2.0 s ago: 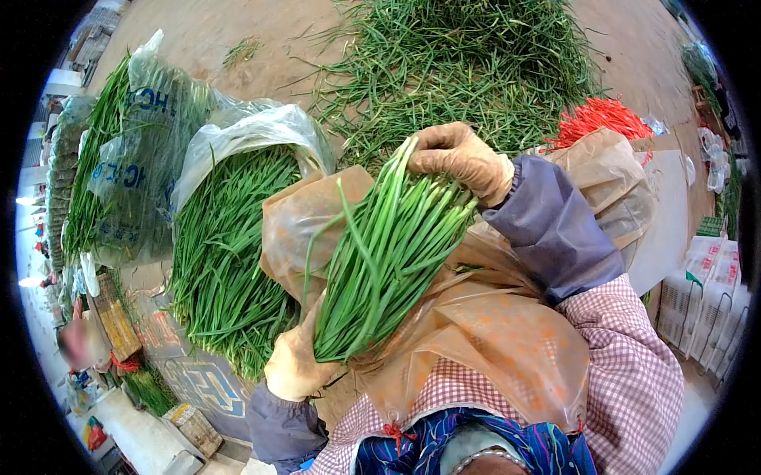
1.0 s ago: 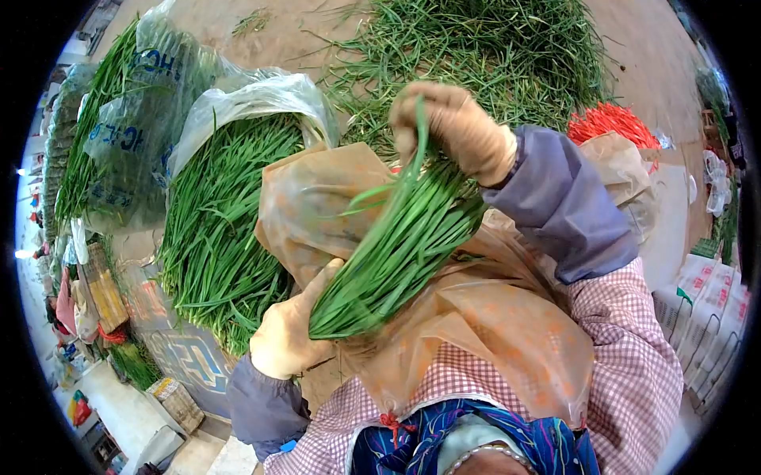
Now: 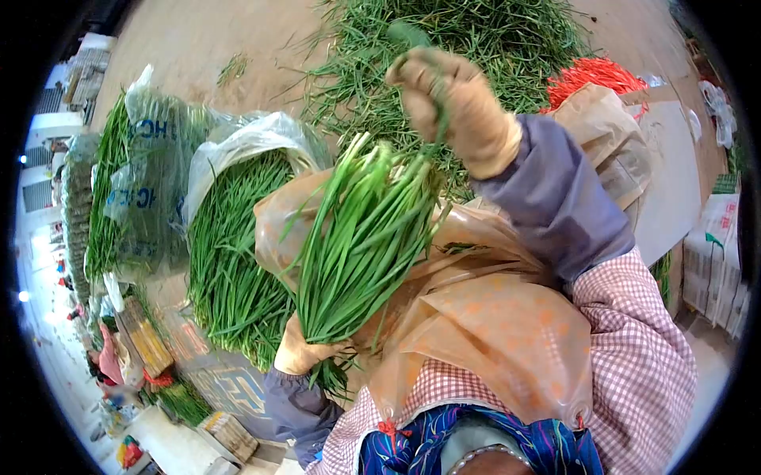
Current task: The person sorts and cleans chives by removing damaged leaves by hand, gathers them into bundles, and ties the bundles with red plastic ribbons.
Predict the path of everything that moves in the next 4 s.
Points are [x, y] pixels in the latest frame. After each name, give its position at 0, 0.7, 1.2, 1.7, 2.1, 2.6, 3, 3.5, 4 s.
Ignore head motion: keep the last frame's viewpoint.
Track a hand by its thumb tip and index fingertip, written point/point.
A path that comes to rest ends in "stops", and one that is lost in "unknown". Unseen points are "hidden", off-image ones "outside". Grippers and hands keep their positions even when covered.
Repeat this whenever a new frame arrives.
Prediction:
large bunch of green chives: [359, 247] [332, 241] stops
left hand: [350, 342]/[338, 306] [341, 346]/[341, 333] [345, 349]/[345, 328] [348, 346]/[348, 332] [352, 347]/[347, 332] [351, 345]/[348, 330] [354, 345]/[350, 328] [347, 348]/[347, 335] [356, 340]/[352, 332]
right hand: [409, 60]/[390, 79] [430, 100]/[424, 99] [419, 82]/[412, 76] [351, 184]/[360, 150] [407, 93]/[414, 100] [366, 157]/[368, 130] [388, 159]/[386, 149] [361, 137]/[360, 123] [383, 140]/[397, 153]

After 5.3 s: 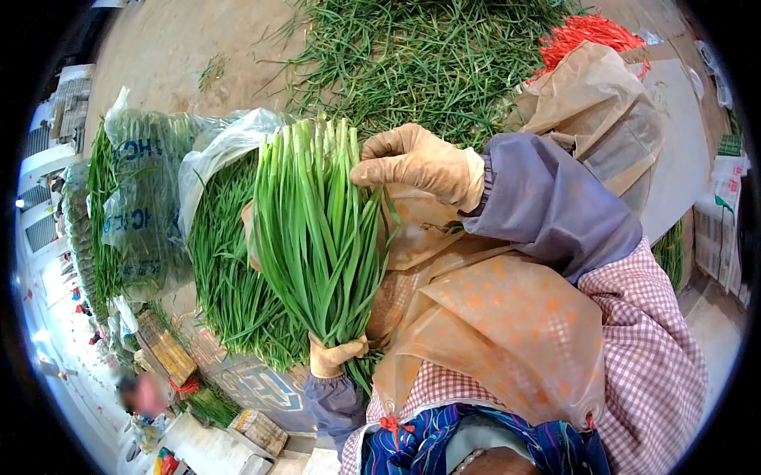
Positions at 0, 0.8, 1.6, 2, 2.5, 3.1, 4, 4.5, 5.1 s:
large bunch of green chives: [321, 235] [317, 242] hidden hidden hidden hidden [320, 243] [368, 234] [414, 252]
right hand: [355, 179]/[358, 181] [355, 203]/[320, 203] [378, 192]/[361, 150] [372, 164]/[351, 153] [360, 201]/[357, 196] [348, 192]/[336, 181] [460, 44]/[458, 28] [369, 143]/[340, 161] [391, 122]/[358, 167]

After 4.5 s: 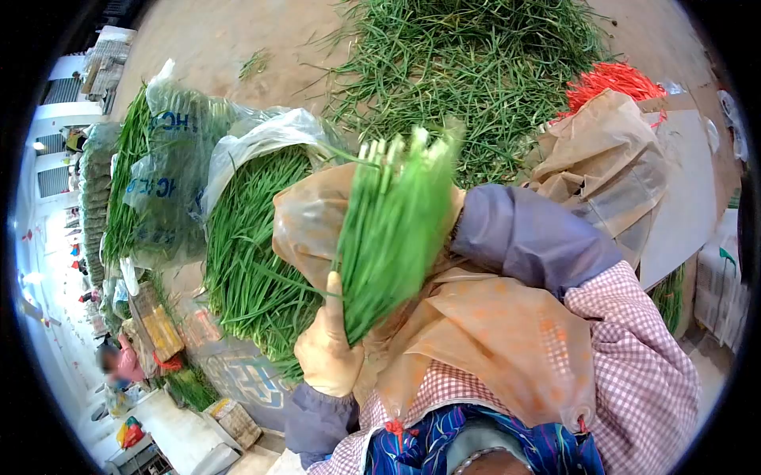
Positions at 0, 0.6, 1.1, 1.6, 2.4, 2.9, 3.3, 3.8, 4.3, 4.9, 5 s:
large bunch of green chives: [390, 237] [432, 256] [458, 244] [453, 237] [434, 241] [429, 244] [432, 244] [424, 245] [432, 250] [442, 241] [442, 238]
left hand: [358, 326]/[330, 275] [321, 311]/[280, 238] [458, 285]/[449, 225] [449, 272]/[439, 223] [409, 256]/[423, 229] [402, 254]/[423, 237] [403, 256]/[413, 231] [402, 254]/[408, 217] [413, 257]/[406, 219] [420, 258]/[415, 223] [411, 254]/[414, 223]
right hand: [402, 157]/[374, 169] [428, 141]/[396, 174] [522, 56]/[498, 51] [499, 172]/[488, 139] [468, 204]/[463, 171] [474, 212]/[458, 194] [504, 101]/[492, 95] [448, 209]/[441, 193] [438, 209]/[428, 181] [513, 47]/[508, 37] [522, 55]/[526, 32]

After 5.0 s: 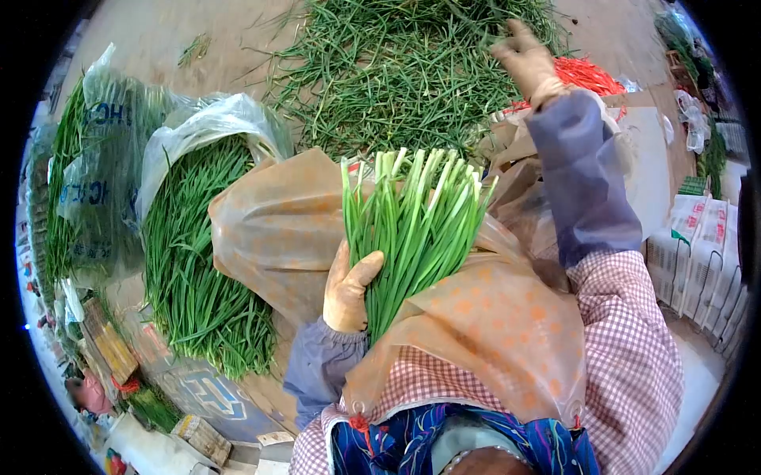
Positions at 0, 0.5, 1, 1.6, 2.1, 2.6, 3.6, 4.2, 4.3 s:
large bunch of green chives: [410, 235] [410, 236] [410, 231] [431, 243] [495, 180] [732, 171] [698, 262] [631, 183] [622, 187]
red plastic ribbon: hidden hidden hidden [621, 119] [621, 119] [621, 119] [643, 131] [665, 145] [664, 145]
left hand: [379, 256]/[375, 219] [374, 257]/[378, 221] [379, 259]/[378, 219] [454, 275]/[418, 205] [476, 265]/[463, 217] [570, 113]/[563, 85] [622, 134]/[622, 130] [629, 149]/[630, 147] [621, 149]/[622, 149]
right hand: [494, 44]/[499, 22] [405, 159]/[377, 162] [486, 70]/[483, 62] [453, 193]/[408, 130] [530, 73]/[510, 22] unknown

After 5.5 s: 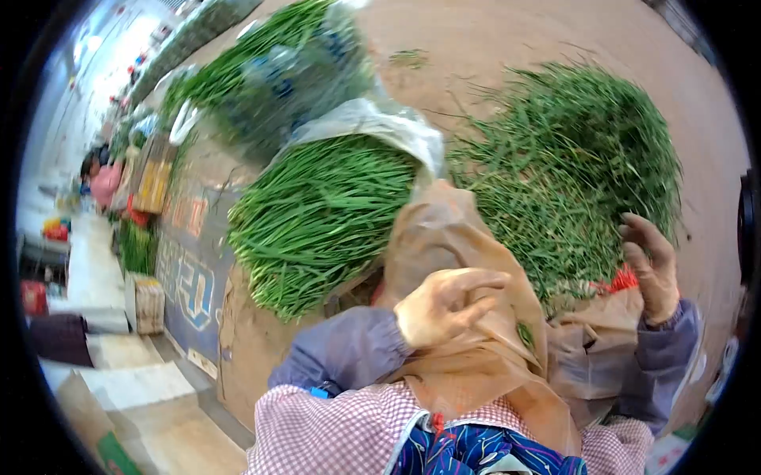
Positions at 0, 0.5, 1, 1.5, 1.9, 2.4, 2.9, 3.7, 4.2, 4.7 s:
small bunch of green chives: hidden hidden [257, 194] [264, 183] [266, 148] [261, 152] [278, 131] [486, 252] [452, 266] [501, 212]
left hand: [490, 304]/[504, 279] [210, 266]/[213, 260] [243, 241]/[242, 240] [242, 247]/[241, 245] [239, 244]/[237, 239] [256, 167]/[242, 132] [296, 114]/[291, 100] [515, 235]/[504, 216] [494, 254]/[489, 260] [509, 231]/[503, 226]
right hand: [629, 252]/[631, 223] [266, 201]/[263, 189] [263, 207]/[253, 186] [265, 196]/[264, 172] [260, 162]/[258, 150] [264, 167]/[258, 138] [287, 168]/[287, 99] [529, 187]/[507, 188] [477, 228]/[459, 229] [526, 180]/[512, 176]

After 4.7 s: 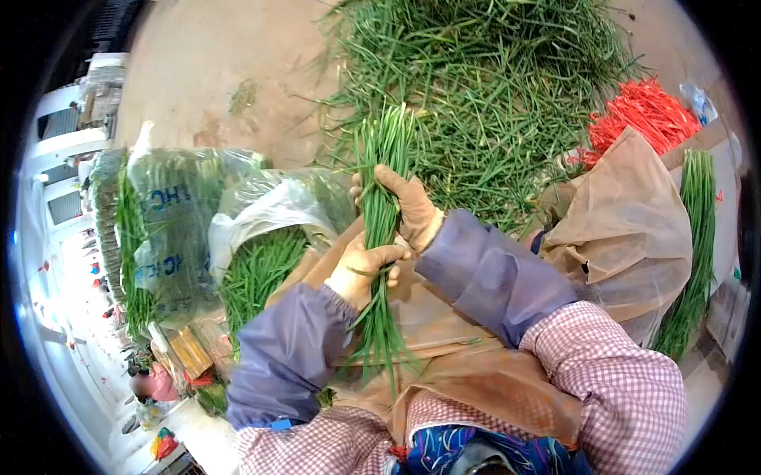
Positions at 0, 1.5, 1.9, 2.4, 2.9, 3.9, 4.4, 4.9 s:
small bunch of green chives: [380, 232] [351, 356] [351, 355] [360, 358] [360, 349] [378, 369] [372, 382] [382, 375]
left hand: [402, 248]/[398, 238] [350, 407]/[337, 382] [351, 409]/[338, 383] [353, 409]/[339, 381] [362, 407]/[353, 382] [403, 413]/[388, 381] [364, 378]/[349, 367] [376, 368]/[370, 362]
right hand: [380, 170]/[366, 174] [383, 197]/[378, 201] [344, 295]/[344, 284] [338, 322]/[333, 294] [437, 224]/[434, 209] [361, 317]/[343, 320] [359, 328]/[341, 319] [366, 324]/[352, 315]

